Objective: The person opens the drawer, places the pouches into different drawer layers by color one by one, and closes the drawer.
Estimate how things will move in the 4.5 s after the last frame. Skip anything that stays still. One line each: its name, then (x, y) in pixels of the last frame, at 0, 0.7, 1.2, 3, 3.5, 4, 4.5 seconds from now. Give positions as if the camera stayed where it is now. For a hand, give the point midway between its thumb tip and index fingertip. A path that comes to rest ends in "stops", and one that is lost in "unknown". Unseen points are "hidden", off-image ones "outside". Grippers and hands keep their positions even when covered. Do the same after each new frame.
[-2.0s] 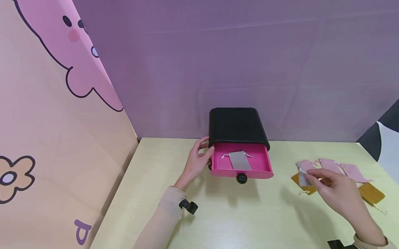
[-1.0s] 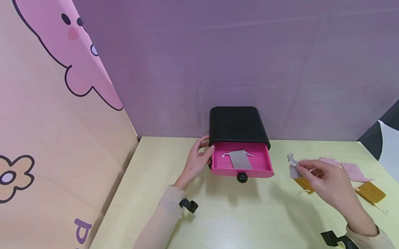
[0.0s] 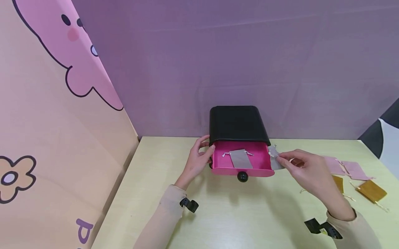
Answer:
grey drawstring pouch: (275, 160) (258, 157) (250, 155) (246, 154) stops
right hand: (283, 158) (265, 156) (257, 155) (254, 172) (247, 177) stops

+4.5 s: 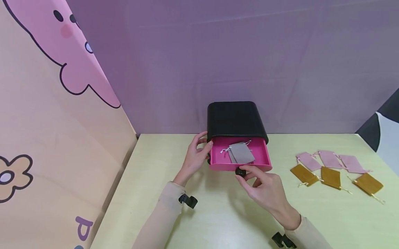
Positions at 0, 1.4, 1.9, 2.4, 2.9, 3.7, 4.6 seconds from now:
pink drawer with black knob: (241, 158) (240, 156) (241, 155) (240, 153) (240, 152) (239, 149) (238, 145)
right hand: (245, 173) (245, 172) (246, 168) (245, 165) (244, 162) (244, 156) (242, 148)

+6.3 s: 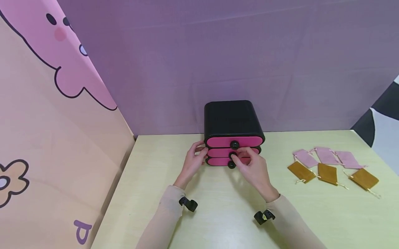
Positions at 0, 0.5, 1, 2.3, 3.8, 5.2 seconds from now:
pink drawer with black knob: (232, 152) (232, 153) (233, 155) (234, 157) (235, 160) (235, 163)
right hand: (240, 153) (239, 156) (239, 157) (240, 163) (241, 172) (242, 180)

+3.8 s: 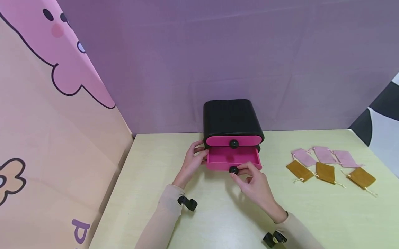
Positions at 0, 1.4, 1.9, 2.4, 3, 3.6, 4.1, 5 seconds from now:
right hand: (240, 172) (241, 179) (247, 177) (260, 168) (271, 164) (282, 163) (290, 164) (298, 166)

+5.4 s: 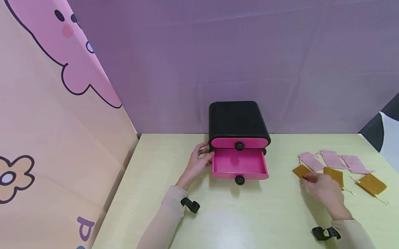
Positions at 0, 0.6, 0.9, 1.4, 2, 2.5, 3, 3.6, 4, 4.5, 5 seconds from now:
mustard yellow drawstring pouch: (304, 172) (303, 172) (303, 172) (301, 169) (293, 166) (289, 165) (282, 164) (273, 163) (268, 161) (258, 161) (249, 159)
right hand: (306, 175) (307, 176) (308, 176) (308, 173) (301, 170) (297, 170) (291, 169) (283, 167) (278, 166) (269, 166) (260, 164)

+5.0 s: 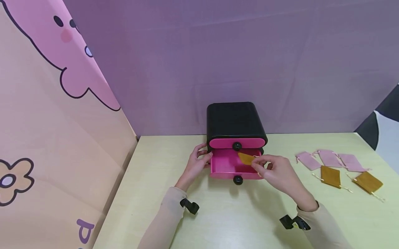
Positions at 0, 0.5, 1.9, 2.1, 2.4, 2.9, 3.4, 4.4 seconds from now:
mustard yellow drawstring pouch: (247, 159) (241, 158) (237, 162) stops
right hand: (258, 164) (253, 163) (252, 160) (255, 158) (258, 158) (264, 158) (270, 160) (283, 164)

